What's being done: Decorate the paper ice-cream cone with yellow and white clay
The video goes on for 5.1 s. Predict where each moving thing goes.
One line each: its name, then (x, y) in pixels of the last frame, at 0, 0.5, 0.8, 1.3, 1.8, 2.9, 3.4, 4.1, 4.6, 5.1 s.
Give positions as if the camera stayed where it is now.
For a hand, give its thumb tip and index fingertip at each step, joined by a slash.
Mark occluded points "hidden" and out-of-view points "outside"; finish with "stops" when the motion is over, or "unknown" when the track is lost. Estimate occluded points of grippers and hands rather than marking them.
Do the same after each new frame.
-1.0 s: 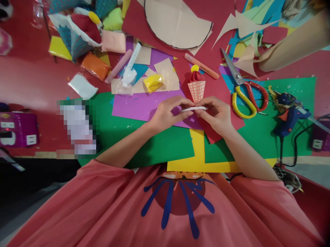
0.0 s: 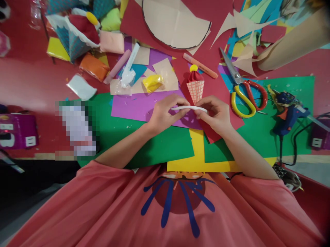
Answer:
white clay strip: (190, 107) (190, 108) (191, 109) (194, 108) (196, 106) (197, 110) (197, 110) (192, 111) (193, 109) (194, 108)

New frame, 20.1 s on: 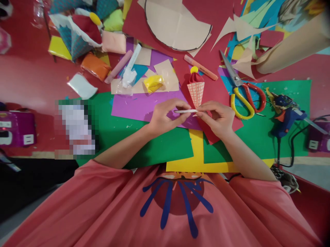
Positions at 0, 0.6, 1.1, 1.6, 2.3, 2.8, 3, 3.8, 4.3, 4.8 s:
white clay strip: (187, 111) (188, 113) (191, 111) (198, 113) (197, 113) (204, 108) (204, 107) (199, 110) stops
left hand: (191, 115)/(191, 111) (193, 117)/(192, 112) (190, 115)/(191, 112) (191, 115)/(191, 114) (191, 114)/(191, 112) (192, 110)/(191, 106) (189, 106)/(190, 104) (195, 114)/(193, 114) (195, 113)/(194, 110) (194, 113)/(192, 112)
right hand: (194, 115)/(193, 109) (194, 116)/(192, 113) (194, 116)/(193, 111) (194, 118)/(192, 109) (193, 115)/(191, 111) (196, 110)/(196, 109) (198, 109)/(195, 108) (193, 113)/(193, 110) stops

